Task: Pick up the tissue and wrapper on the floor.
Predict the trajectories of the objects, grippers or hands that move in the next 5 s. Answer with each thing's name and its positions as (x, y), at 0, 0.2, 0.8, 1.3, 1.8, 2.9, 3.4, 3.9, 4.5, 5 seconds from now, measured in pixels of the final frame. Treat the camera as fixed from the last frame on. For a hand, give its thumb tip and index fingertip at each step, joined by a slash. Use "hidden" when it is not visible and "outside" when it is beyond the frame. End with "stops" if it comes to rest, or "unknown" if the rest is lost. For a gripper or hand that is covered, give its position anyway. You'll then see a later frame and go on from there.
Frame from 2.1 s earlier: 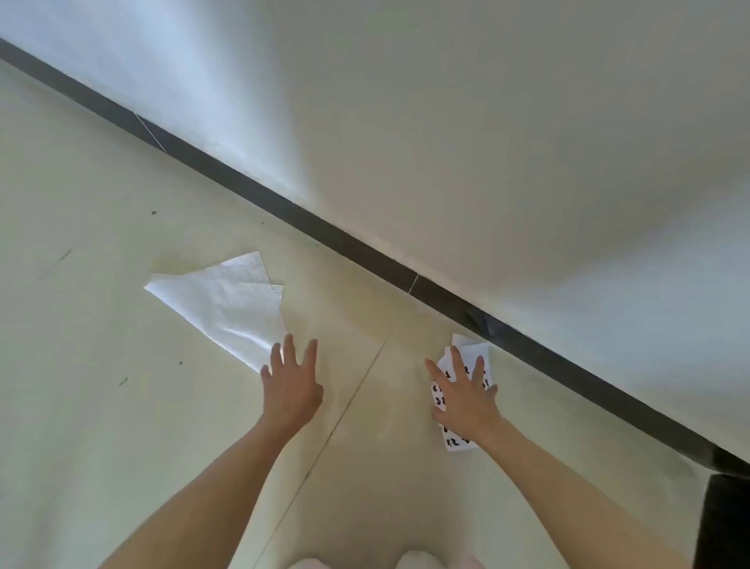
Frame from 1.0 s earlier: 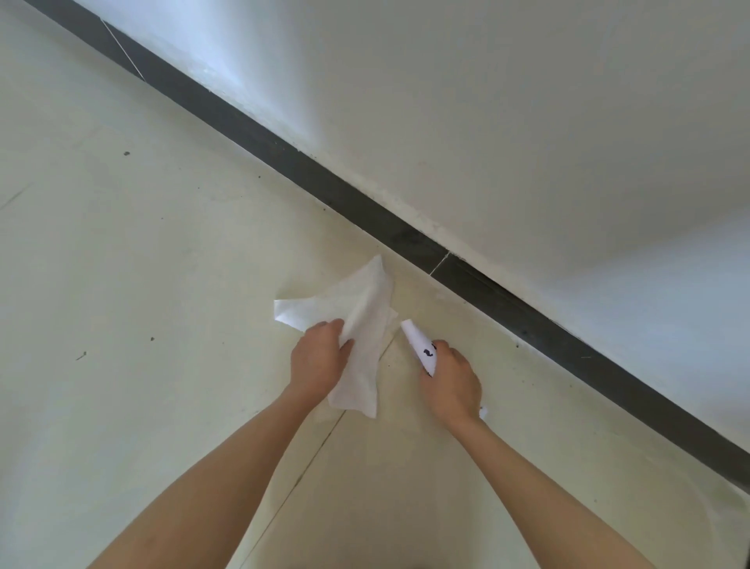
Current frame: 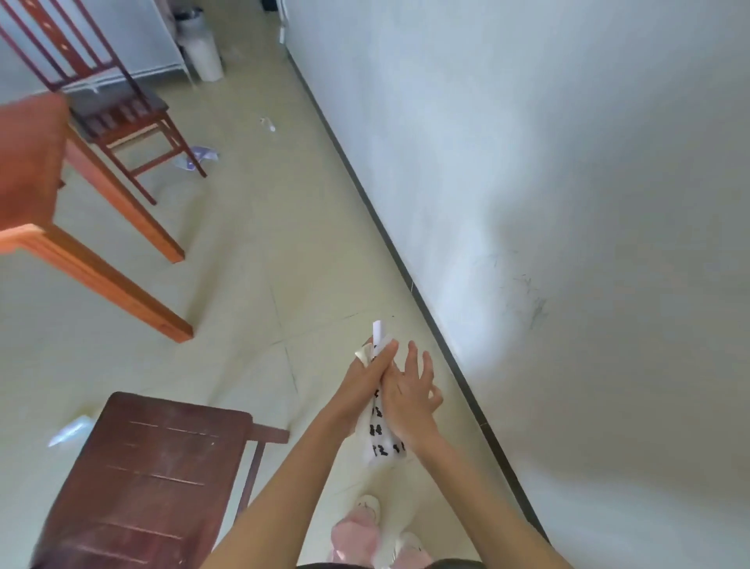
large white tissue: (363, 355) (307, 447) (253, 362) (278, 180) (262, 119) (205, 5) (174, 8) (197, 92) (201, 112) (203, 126)
white paper with black writing: (380, 405) (326, 408) (267, 331) (286, 175) (267, 136) (214, 29) (183, 31) (201, 108) (211, 157) (211, 137)
purple and white wrapper: (197, 157) (197, 157) (197, 157) (197, 157) (197, 157) (197, 157) (197, 157) (197, 157) (199, 158) (214, 136)
left hand: (400, 342)/(405, 354) (362, 364)/(348, 380) (280, 315)/(277, 317) (294, 164)/(291, 165) (271, 128)/(269, 129) (217, 28)/(213, 25) (185, 31)/(182, 27) (198, 106)/(199, 105) (212, 152)/(204, 154) (208, 134)/(208, 135)
right hand: (391, 363)/(381, 343) (355, 373)/(336, 366) (359, 289)/(352, 283) (357, 182)/(351, 180) (299, 95)/(293, 95) (244, 21)/(238, 19) (208, 24)/(199, 18) (213, 97)/(210, 100) (212, 147)/(215, 147) (225, 133)/(225, 130)

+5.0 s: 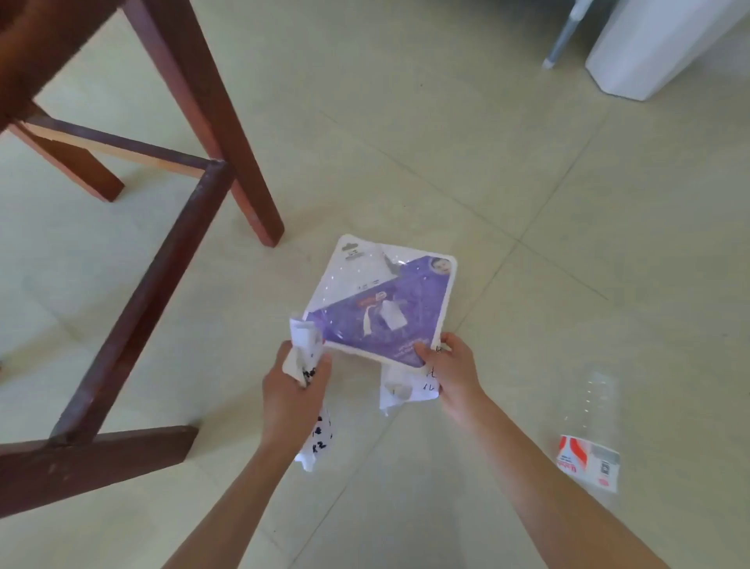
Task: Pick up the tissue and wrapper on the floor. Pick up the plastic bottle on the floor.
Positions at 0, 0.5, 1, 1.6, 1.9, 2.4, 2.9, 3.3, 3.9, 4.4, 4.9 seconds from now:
large white tissue: (296, 366) (448, 439) (426, 429) (378, 440) outside hidden hidden hidden hidden hidden hidden
white paper with black writing: (311, 387) (418, 360) (447, 413) (399, 423) (375, 540) hidden hidden hidden hidden hidden hidden
purple and white wrapper: (381, 303) (456, 311) (454, 302) (406, 313) (387, 302) hidden hidden hidden hidden hidden outside
clear plastic bottle with red label: (589, 446) (589, 446) (589, 446) (513, 384) (527, 374) hidden hidden hidden hidden hidden outside
left hand: (325, 352)/(318, 359) (429, 323)/(466, 338) (465, 356)/(455, 346) (418, 362)/(406, 356) (416, 390)/(394, 393) unknown
right hand: (414, 349)/(421, 347) (460, 374)/(459, 366) (543, 406)/(539, 396) (499, 377)/(526, 374) (495, 368)/(520, 354) unknown

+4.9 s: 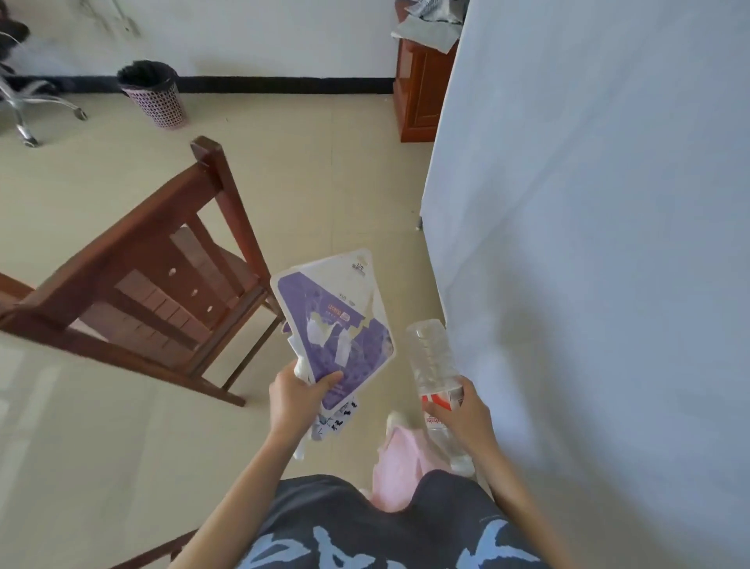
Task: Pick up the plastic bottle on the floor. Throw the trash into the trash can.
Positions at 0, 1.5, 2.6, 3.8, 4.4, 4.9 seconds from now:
purple and white wrapper: (335, 326) (190, 76) outside (134, 71) (119, 52) (119, 52)
clear plastic bottle with red label: (439, 393) (235, 74) outside (149, 70) hidden hidden
left hand: (341, 372)/(330, 368) (210, 82)/(204, 89) outside (121, 65)/(122, 75) (89, 10)/(94, 16) outside
right hand: (419, 394)/(444, 373) (232, 77)/(239, 75) outside (147, 63)/(159, 74) (112, 11)/(113, 17) outside

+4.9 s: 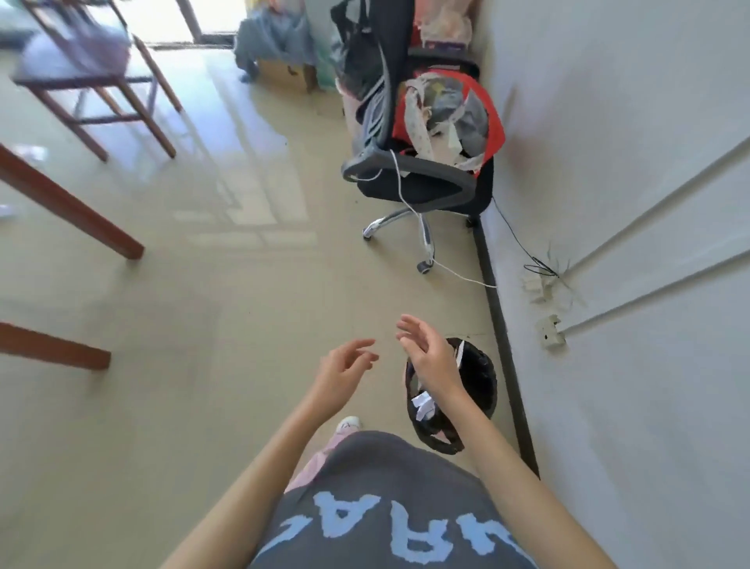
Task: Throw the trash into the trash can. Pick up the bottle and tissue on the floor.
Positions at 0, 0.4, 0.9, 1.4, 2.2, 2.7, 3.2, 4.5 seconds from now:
small white bottle with green print: hidden (2, 210) (2, 210) (2, 210) (2, 210) (2, 210) (2, 210) (12, 196)
left hand: (366, 355)/(375, 343) (225, 412)/(236, 394) (127, 244)/(136, 231) (115, 138)/(120, 127) (3, 22)/(6, 14) outside outside (11, 190)/(4, 197)
right hand: (401, 339)/(397, 319) (315, 371)/(300, 354) (239, 252)/(230, 240) (193, 136)/(188, 131) (77, 26)/(72, 27) outside outside (8, 174)/(4, 178)

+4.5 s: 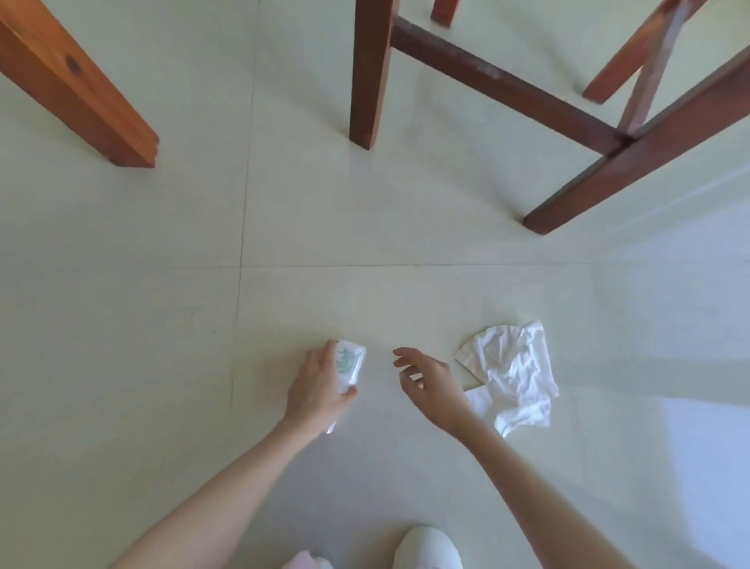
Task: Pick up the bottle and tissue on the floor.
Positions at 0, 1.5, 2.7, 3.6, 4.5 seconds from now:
small white bottle with green print: (343, 375) hidden hidden outside outside
crumpled white tissue: (511, 375) hidden hidden outside outside

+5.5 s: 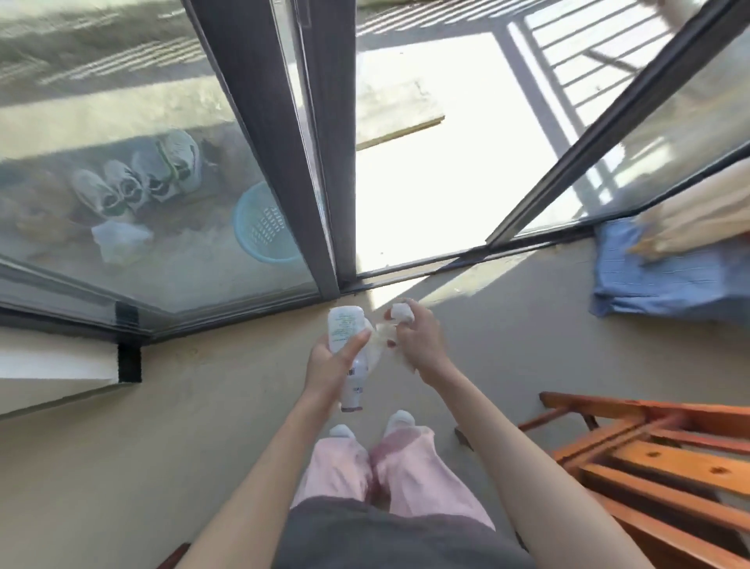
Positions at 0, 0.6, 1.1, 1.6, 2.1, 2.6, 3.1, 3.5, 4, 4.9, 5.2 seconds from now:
small white bottle with green print: (348, 354) (481, 453) outside outside outside outside outside outside outside outside outside
crumpled white tissue: (370, 350) (419, 527) outside hidden hidden hidden outside outside outside outside outside
folded white tissue: (398, 323) (539, 517) outside outside outside outside outside outside outside outside outside
left hand: (371, 330)/(366, 333) (541, 477)/(518, 445) outside outside outside outside outside outside outside outside outside
right hand: (398, 325)/(384, 318) (549, 490)/(564, 484) outside outside outside outside outside outside outside outside outside

